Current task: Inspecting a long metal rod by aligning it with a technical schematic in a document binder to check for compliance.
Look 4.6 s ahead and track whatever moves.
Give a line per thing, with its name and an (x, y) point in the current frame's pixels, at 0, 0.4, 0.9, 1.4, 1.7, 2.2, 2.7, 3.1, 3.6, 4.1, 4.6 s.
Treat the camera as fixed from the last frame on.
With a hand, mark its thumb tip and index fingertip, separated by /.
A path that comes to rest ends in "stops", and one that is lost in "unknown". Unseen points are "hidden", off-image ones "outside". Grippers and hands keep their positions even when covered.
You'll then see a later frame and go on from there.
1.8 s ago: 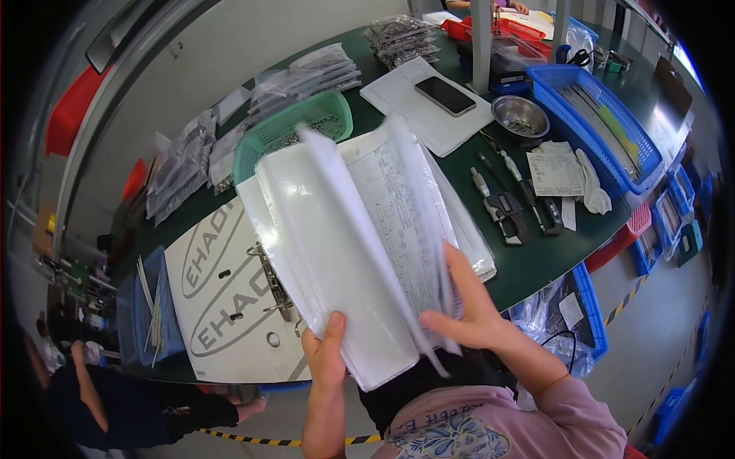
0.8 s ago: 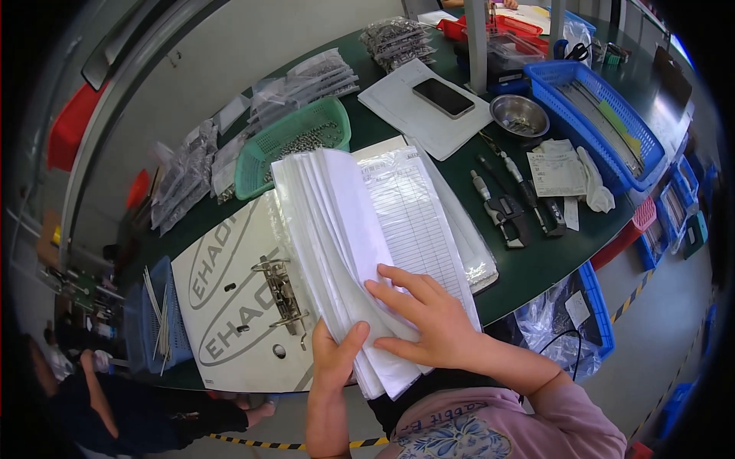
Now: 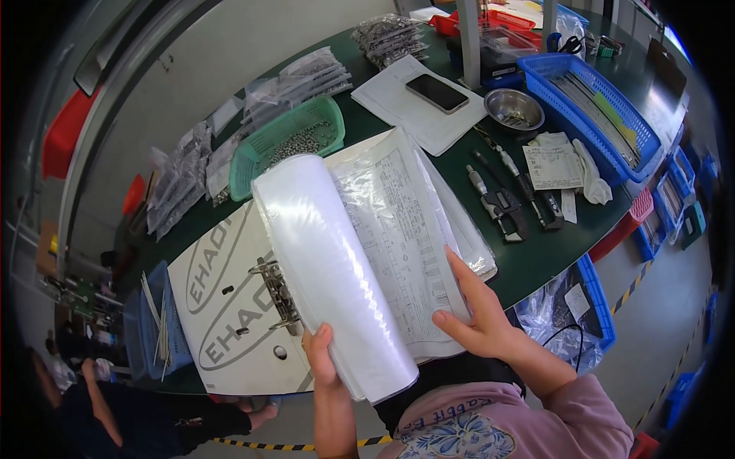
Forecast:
left hand: (322, 328)/(332, 300) (317, 327)/(333, 300) (333, 327)/(343, 299) (325, 327)/(335, 301) (324, 330)/(335, 305) (322, 332)/(334, 306) (325, 335)/(337, 306) (348, 335)/(345, 311) (328, 347)/(332, 309) stops
right hand: (440, 313)/(452, 250) (472, 299)/(457, 238) (386, 371)/(382, 310) (393, 369)/(377, 330) (425, 351)/(433, 317) (441, 331)/(463, 280) (388, 383)/(388, 331) (436, 335)/(461, 279) (390, 387)/(389, 348) (450, 341)/(460, 301) (388, 377)/(376, 346)

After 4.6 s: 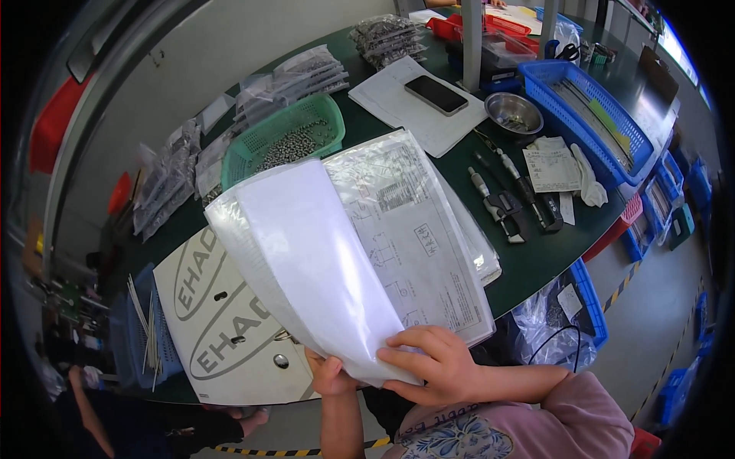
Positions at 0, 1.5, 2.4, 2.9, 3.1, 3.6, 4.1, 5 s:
white ring binder with sleeved schematics: (323, 271) (323, 276) (331, 276) (325, 278) (323, 280) (320, 287) (312, 292) (320, 285)
left hand: (334, 359)/(330, 318) (256, 367)/(240, 326) (320, 377)/(273, 325) (256, 391)/(215, 355) (219, 384)/(181, 363) (375, 376)/(367, 364) (224, 413)/(213, 401) (219, 427)/(208, 409)
right hand: (396, 383)/(385, 352) (465, 302)/(475, 258) (475, 297)/(475, 261) (459, 305)/(462, 283) (460, 306)/(465, 280) (452, 311)/(463, 275) unknown

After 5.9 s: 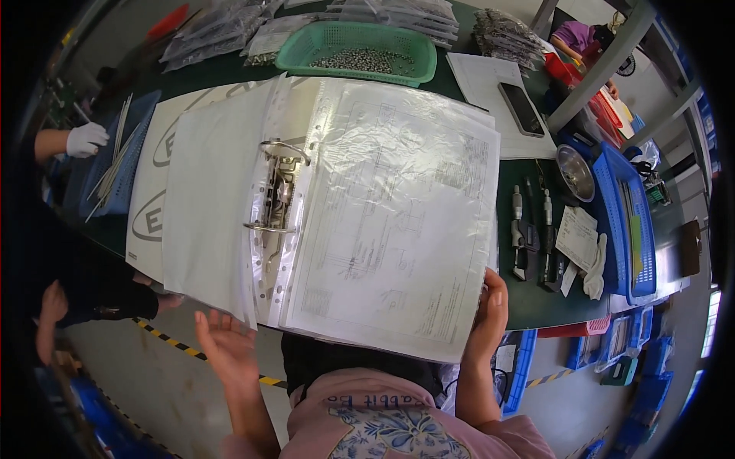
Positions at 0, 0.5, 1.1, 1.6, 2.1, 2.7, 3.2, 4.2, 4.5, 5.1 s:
white ring binder with sleeved schematics: (308, 207) (314, 224) (347, 174) (378, 143) (337, 124) (276, 140) (261, 130) stops
left hand: (197, 313)/(208, 304) (214, 302)/(215, 285) (209, 245)/(207, 227) (248, 110)/(250, 106) (229, 81)/(241, 80) (191, 200)/(184, 177) (190, 250)/(180, 220) (281, 315)/(269, 306) (326, 321)/(316, 309) (273, 314)/(275, 303)
right hand: (486, 293)/(479, 271) (446, 331)/(452, 293) (476, 339)/(489, 294) (484, 309)/(455, 266) (359, 307)/(372, 257) (224, 294)/(220, 298) (399, 273)/(406, 248) (430, 299)/(427, 268) (419, 336)/(419, 302) (423, 345)/(426, 315)

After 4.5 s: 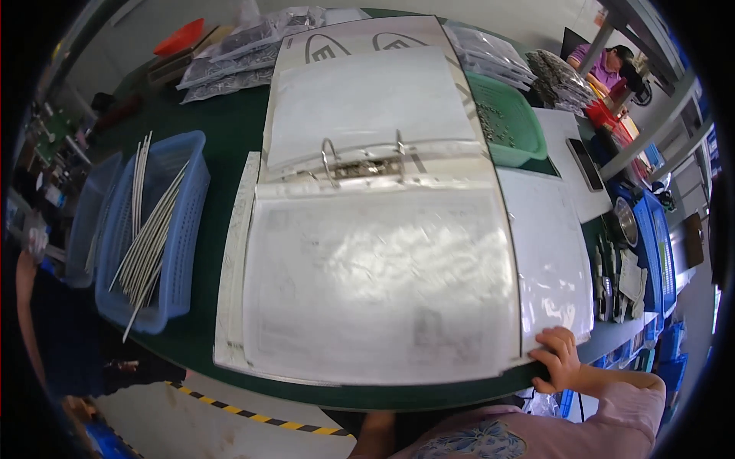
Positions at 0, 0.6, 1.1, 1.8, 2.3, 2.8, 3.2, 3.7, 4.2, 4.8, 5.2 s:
white ring binder with sleeved schematics: (377, 197) (377, 197) (377, 197) (353, 208) (351, 212) stops
long thin metal rod: (146, 287) (146, 287) (146, 287) (146, 287) (146, 287) (146, 287) (146, 287) (148, 289) (131, 321) (107, 340) (150, 359)
left hand: (394, 371)/(380, 359) (357, 382)/(350, 367) (244, 432)/(274, 416) (246, 367)/(213, 323) (238, 362)/(210, 327) (247, 363)/(220, 328) (151, 369)/(140, 358) (129, 342)/(125, 337) (96, 367)/(91, 357) (80, 415)/(73, 402) (95, 421)/(89, 406)
right hand: (531, 380)/(532, 354) (534, 386)/(536, 362) (517, 370)/(545, 307) (429, 399)/(471, 337) (431, 401)/(469, 347) (472, 380)/(485, 343) outside unknown

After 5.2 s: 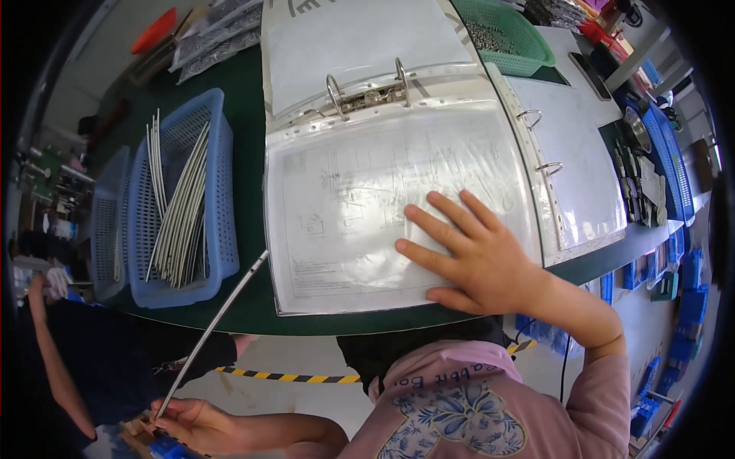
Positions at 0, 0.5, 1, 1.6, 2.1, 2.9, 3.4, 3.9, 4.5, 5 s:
long thin metal rod: (208, 333) (247, 297) (369, 280) (377, 240) (403, 227) (403, 240) (399, 242) (562, 138) (390, 216) (416, 219)
left hand: (159, 427)/(149, 414) (162, 382)/(159, 365) (215, 306)/(215, 289) (229, 272)/(232, 254) (256, 249)/(260, 242) (290, 265)/(281, 260) (295, 264)/(285, 255) (363, 288)/(359, 268) (301, 238)/(298, 230) (304, 241)/(298, 236)
right hand: (438, 287)/(411, 241) (524, 227)/(524, 195) (515, 232)/(510, 224) (502, 221)/(499, 218) (519, 210)/(513, 206) (525, 207)/(519, 206) (524, 203)/(519, 205) outside (343, 205)/(342, 190) (536, 202)/(538, 186)

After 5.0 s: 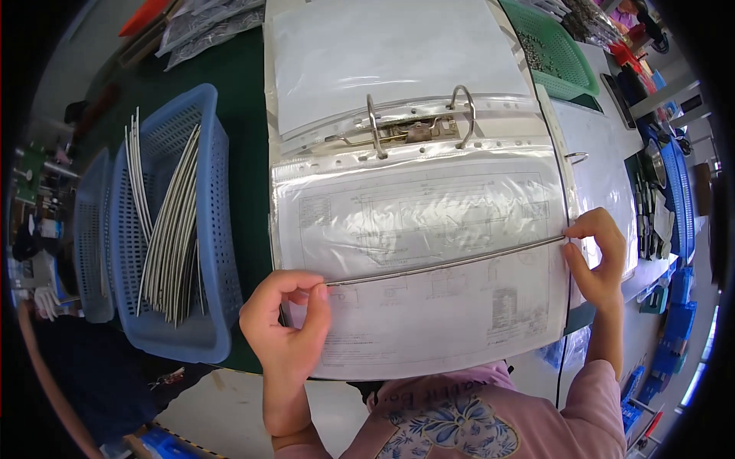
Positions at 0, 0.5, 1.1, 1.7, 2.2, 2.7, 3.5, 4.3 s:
long thin metal rod: (448, 264) (452, 269) (452, 269) (459, 276) stops
left hand: (322, 289)/(316, 285) (319, 288)/(313, 280) (321, 285)/(319, 275) (333, 293)/(335, 282) (330, 301)/(328, 288) (343, 307)/(349, 285) (341, 307)/(347, 285) (385, 318)/(386, 285)
right hand: (568, 251)/(573, 236) (563, 251)/(569, 245) (566, 252)/(572, 246) (576, 255)/(579, 253) (578, 256)/(582, 254) (580, 256)/(583, 252) (578, 255)/(580, 253) (572, 254)/(576, 251)

